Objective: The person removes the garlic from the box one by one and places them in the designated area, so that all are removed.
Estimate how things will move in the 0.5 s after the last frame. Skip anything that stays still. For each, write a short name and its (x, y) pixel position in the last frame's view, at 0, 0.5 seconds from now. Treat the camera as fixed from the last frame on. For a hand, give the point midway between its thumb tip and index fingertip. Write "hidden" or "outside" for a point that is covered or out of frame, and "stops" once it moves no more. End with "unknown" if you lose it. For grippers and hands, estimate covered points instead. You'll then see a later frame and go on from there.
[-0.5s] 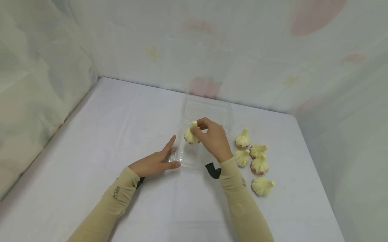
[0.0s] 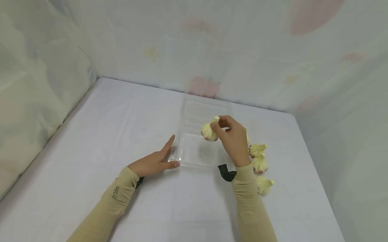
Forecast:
white garlic bulb: (209, 131) (227, 134)
right hand: (209, 122) (229, 125)

